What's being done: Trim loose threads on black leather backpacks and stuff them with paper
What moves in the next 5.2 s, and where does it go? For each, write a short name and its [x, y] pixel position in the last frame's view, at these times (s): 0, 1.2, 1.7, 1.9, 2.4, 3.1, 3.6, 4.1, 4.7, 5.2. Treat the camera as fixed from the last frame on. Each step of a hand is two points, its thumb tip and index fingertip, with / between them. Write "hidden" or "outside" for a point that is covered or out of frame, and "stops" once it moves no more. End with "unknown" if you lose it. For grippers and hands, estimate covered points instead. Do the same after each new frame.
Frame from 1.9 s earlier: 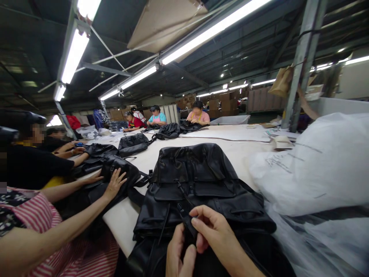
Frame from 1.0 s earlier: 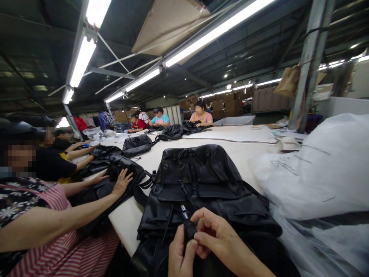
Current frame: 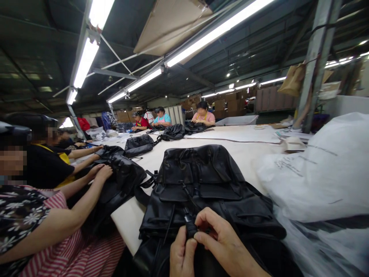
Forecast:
black leather backpack: [206, 204] [201, 202] [199, 205] [200, 206] [199, 204] [197, 204] [199, 205] [199, 206] [199, 204] [199, 201]
right hand: [198, 235]/[198, 233] [218, 222]/[212, 220] [218, 204]/[212, 199] [223, 189]/[222, 196] [226, 183]/[227, 193] [225, 186]/[223, 193] [228, 184]/[227, 193] [228, 185]/[229, 194] [225, 187]/[228, 196] [227, 186]/[231, 196]

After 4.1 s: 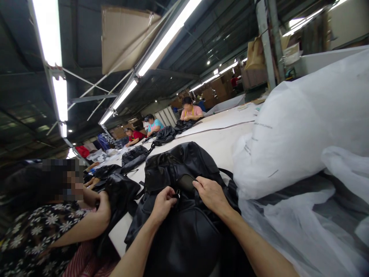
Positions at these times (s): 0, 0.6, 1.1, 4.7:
black leather backpack: [183, 206] [184, 204] [183, 201] [130, 158]
left hand: [178, 196]/[176, 197] [177, 184]/[176, 189] [175, 180]/[174, 185] unknown
right hand: [196, 182]/[198, 191] [195, 184]/[198, 192] [196, 182]/[200, 191] [179, 132]/[179, 135]

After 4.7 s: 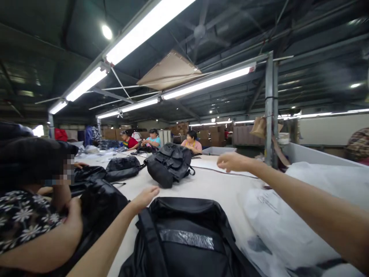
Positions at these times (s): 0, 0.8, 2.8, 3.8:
black leather backpack: [187, 240] outside [195, 258] [200, 275]
right hand: [221, 167]/[219, 170] outside/[186, 260] [206, 219]/[208, 220] outside

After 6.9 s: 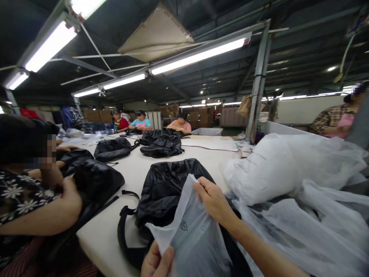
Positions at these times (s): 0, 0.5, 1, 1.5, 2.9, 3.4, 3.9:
black leather backpack: [173, 202] [173, 202] [173, 202] [180, 201] [209, 185] [215, 179] [215, 185]
translucent white stuffing bag: [193, 239] [200, 245] [184, 249] [186, 250] [192, 224] hidden hidden
right hand: [195, 185]/[199, 195] [196, 214]/[194, 210] [177, 225]/[175, 229] [192, 197]/[179, 193] [196, 190]/[186, 190] [195, 193]/[184, 191] [196, 191]/[188, 191]

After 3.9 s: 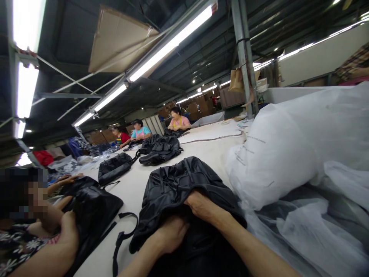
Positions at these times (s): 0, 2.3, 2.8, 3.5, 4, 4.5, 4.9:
black leather backpack: [187, 208] outside outside [78, 270] [127, 237] [121, 258] [119, 270]
black strap with metal buckle: hidden outside outside [178, 226] [179, 227] [167, 255] [165, 266]
left hand: [188, 224]/[194, 216] [150, 272]/[158, 264] unknown

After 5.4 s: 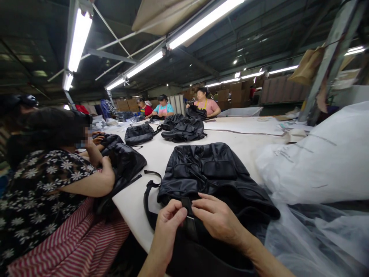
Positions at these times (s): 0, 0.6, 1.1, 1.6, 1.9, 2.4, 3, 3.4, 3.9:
black leather backpack: [212, 192] [210, 194] [209, 195] [211, 196] [212, 195] [212, 192] [208, 188] stops
black strap with metal buckle: [189, 212] [181, 233] [171, 257] [179, 245] [187, 225] [196, 208] [202, 197] stops
left hand: [188, 209]/[189, 214] [172, 268]/[172, 274] [161, 263]/[162, 268] [175, 244]/[172, 246] [189, 223]/[181, 228] [203, 217]/[201, 214] [205, 202]/[204, 199] [200, 206]/[204, 202] [199, 205]/[201, 202]
right hand: [201, 212]/[188, 213] [192, 229]/[190, 236] [186, 237]/[184, 241] [186, 235]/[196, 248] [196, 230]/[196, 241] [211, 206]/[197, 204] [202, 198]/[205, 195] [204, 196]/[206, 192] [205, 211]/[201, 195]

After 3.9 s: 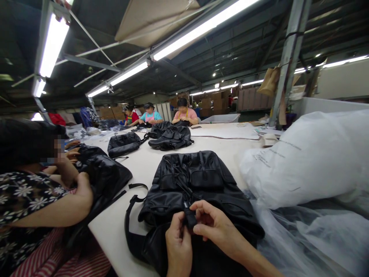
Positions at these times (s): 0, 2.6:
black strap with metal buckle: [190, 216] [182, 215]
left hand: [189, 223]/[191, 218] [186, 222]/[185, 224]
right hand: [195, 231]/[190, 212] [189, 231]/[180, 228]

